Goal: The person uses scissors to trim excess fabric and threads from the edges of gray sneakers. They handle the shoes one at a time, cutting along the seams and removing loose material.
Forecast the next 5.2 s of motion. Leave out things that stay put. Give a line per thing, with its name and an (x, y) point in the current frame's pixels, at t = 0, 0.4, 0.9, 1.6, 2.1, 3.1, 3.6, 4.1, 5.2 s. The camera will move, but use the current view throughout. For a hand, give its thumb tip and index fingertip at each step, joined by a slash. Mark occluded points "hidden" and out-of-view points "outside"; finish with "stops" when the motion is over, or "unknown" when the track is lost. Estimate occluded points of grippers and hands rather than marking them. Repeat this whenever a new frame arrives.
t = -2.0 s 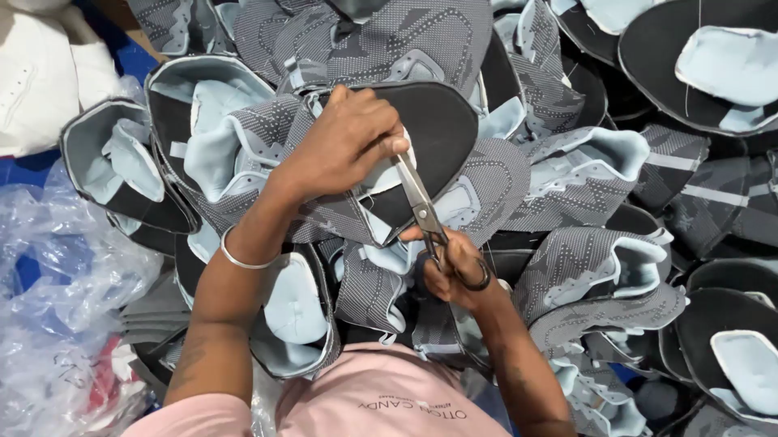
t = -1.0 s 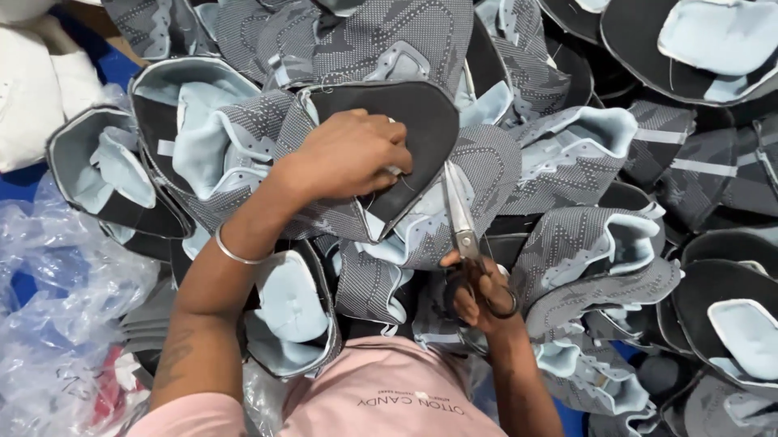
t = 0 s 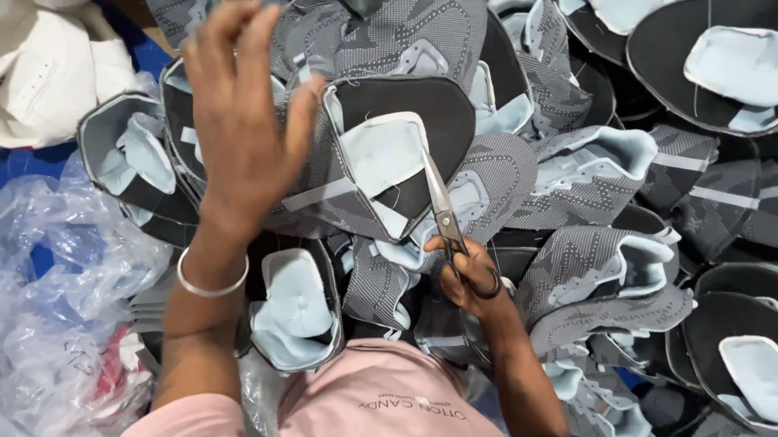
metal scissors: (446, 222) (467, 282) (442, 224) (436, 218) (439, 218) (445, 234) (452, 219) (445, 203) (454, 238)
gray knit sneaker upper: (377, 155) (382, 186) (404, 146) (394, 155) (390, 153) (391, 157) (398, 155) (391, 153) (388, 150)
left hand: (311, 74)/(269, 10) (378, 148)/(411, 78) (402, 180)/(421, 144) (393, 158)/(395, 147) (393, 157)/(388, 152) (388, 166)/(386, 168) (395, 149)/(388, 140) (389, 151)/(383, 140) (290, 139)/(293, 133)
right hand: (463, 259)/(430, 246) (490, 341)/(451, 315) (445, 258)/(424, 251) (443, 250)/(427, 249) (459, 237)/(428, 243) (468, 278)/(428, 262) (452, 256)/(440, 246) (459, 226)/(437, 226) (461, 277)/(449, 269)

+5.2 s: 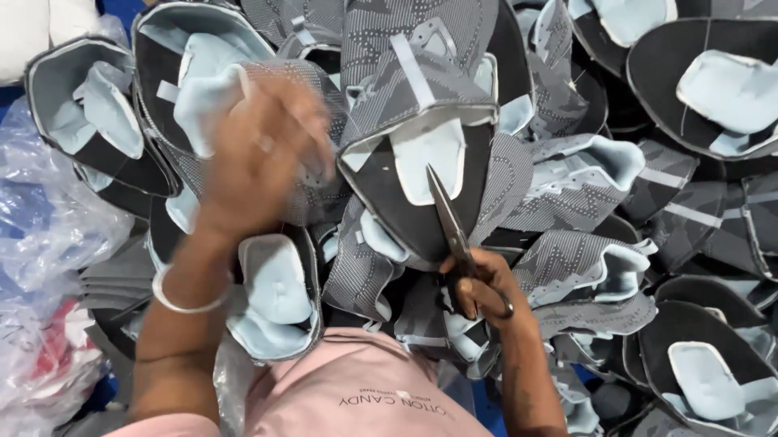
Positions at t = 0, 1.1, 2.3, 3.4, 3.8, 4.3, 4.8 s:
metal scissors: (456, 243) (468, 239) (468, 262) (547, 160) (532, 153) (487, 254) (476, 250)
gray knit sneaker upper: (419, 152) (432, 170) (423, 168) (426, 166) (407, 162) (411, 163) (412, 155)
left hand: (314, 125)/(314, 117) (420, 165)/(416, 137) (410, 141)/(388, 115) (418, 152)/(401, 141) (469, 181)/(470, 150) (463, 170)/(458, 165) (460, 164)/(454, 160)
right hand: (461, 284)/(445, 272) (447, 278)/(452, 262) (431, 292)/(472, 265) (481, 185)/(517, 170) (469, 176)/(491, 163) (505, 308)/(470, 279) (512, 292)/(453, 275)

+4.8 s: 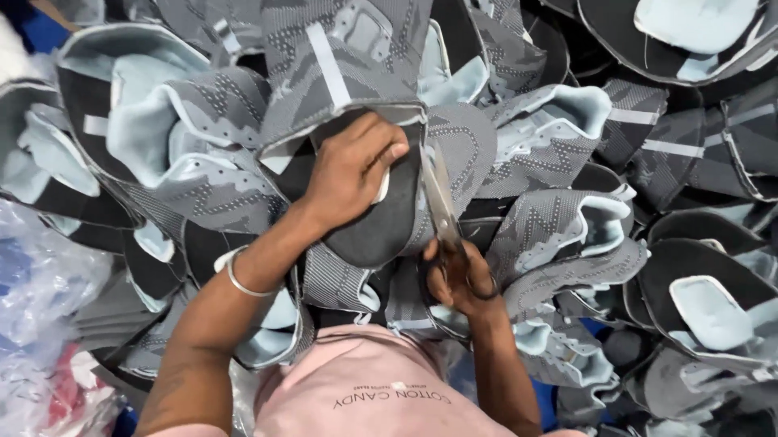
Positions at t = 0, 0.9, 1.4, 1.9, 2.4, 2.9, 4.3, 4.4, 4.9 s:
metal scissors: (446, 228) (451, 226) (455, 224) (511, 211) (517, 89) (528, 100) (415, 228) stops
gray knit sneaker upper: (350, 146) (352, 148) (355, 158) (407, 186) (367, 87) (372, 85) (395, 145) stops
left hand: (403, 146)/(398, 142) (403, 144)/(397, 144) (285, 68)/(245, 20) (366, 237)/(337, 127) (305, 198)/(304, 175) (314, 73)/(295, 23) (357, 161)/(351, 155) (357, 162)/(349, 154) (345, 134)/(346, 125)
right hand: (487, 265)/(428, 257) (496, 254)/(435, 256) (450, 269)/(434, 250) (499, 236)/(486, 204) (453, 133)/(469, 99) (469, 144)/(484, 104) (449, 265)/(404, 263) (452, 261)/(406, 261) (433, 263)/(401, 256)

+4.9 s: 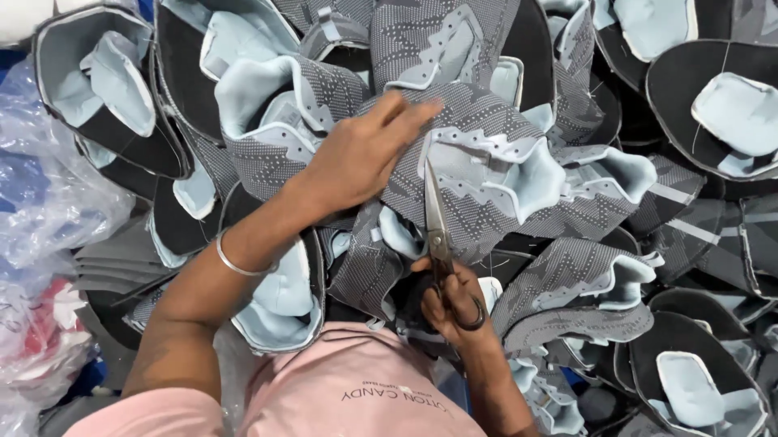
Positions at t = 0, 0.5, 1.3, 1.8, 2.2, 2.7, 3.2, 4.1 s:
metal scissors: (438, 243) (439, 237) (463, 252) (528, 235) (531, 186) (503, 229) (497, 281) (494, 244)
gray knit sneaker upper: (462, 164) (454, 166) (466, 160) (453, 163) (463, 166) (450, 154) stops
left hand: (421, 138)/(425, 130) (395, 143)/(403, 133) (415, 116)/(426, 93) (455, 161)/(441, 132) (460, 189)/(442, 170) (458, 195)/(463, 127) (448, 163)/(443, 155) (464, 166)/(458, 158)
right hand: (455, 279)/(418, 267) (465, 266)/(418, 260) (462, 308)/(433, 279) (486, 255)/(499, 234) (486, 210)/(507, 193) (469, 266)/(480, 234) (472, 329)/(472, 281) (482, 304)/(472, 253)

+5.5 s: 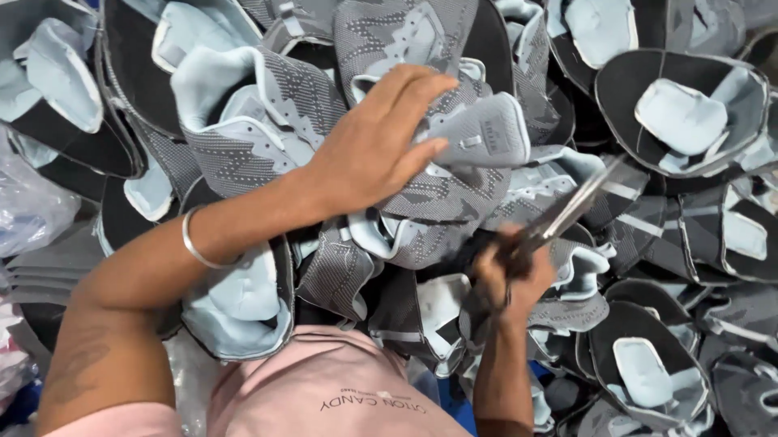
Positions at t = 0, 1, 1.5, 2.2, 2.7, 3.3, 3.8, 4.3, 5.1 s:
metal scissors: (537, 231) (561, 154) (448, 231) (438, 226) (589, 163) (516, 129) (519, 128) (547, 160) (590, 165)
gray knit sneaker upper: (438, 148) (426, 149) (430, 146) (425, 147) (442, 150) (431, 153) (412, 156) (425, 166) (508, 88)
left hand: (437, 141)/(442, 78) (433, 143)/(425, 136) (429, 149)/(423, 140) (422, 144)/(412, 136) (431, 121)/(426, 83) (464, 178)/(486, 120) (453, 164)/(455, 107) (451, 181)/(463, 133) (458, 187)/(491, 158)
right hand: (488, 245)/(507, 231) (481, 178)/(514, 144) (432, 283)/(426, 250) (423, 273)/(418, 244) (527, 174)/(542, 170) (489, 152)/(503, 137) (476, 164)/(498, 136) (489, 179)/(513, 161) (555, 202)/(553, 157)

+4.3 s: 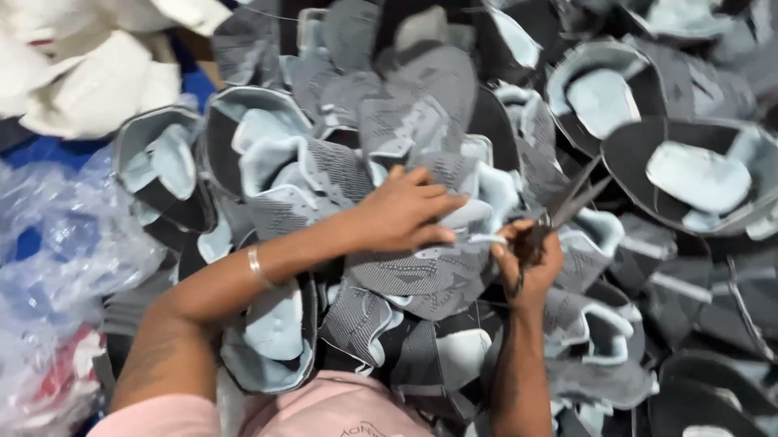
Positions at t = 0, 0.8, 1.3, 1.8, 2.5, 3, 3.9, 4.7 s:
metal scissors: (547, 226) (587, 228) (570, 213) (555, 217) (566, 214) (565, 216) (562, 220) (570, 233)
gray knit sneaker upper: (432, 231) (484, 163) (471, 206) (461, 216) (481, 160) (431, 145) hidden hidden
gray knit sneaker upper: (419, 109) (419, 109) (419, 109) (419, 109) (419, 109) (419, 109) (419, 109) (443, 245)
left hand: (449, 240)/(457, 201) (441, 238)/(465, 213) (436, 247)/(437, 233) (412, 256)/(423, 185) (390, 171)/(404, 142) (363, 150)/(381, 129) (565, 287)/(602, 264) (377, 245)/(387, 170)
right hand: (495, 244)/(517, 228) (554, 262)/(553, 223) (526, 234)/(531, 205) (543, 240)/(524, 211) (566, 229)/(548, 225) (565, 230)/(539, 213) (560, 230)/(538, 216) (564, 240)/(542, 223)

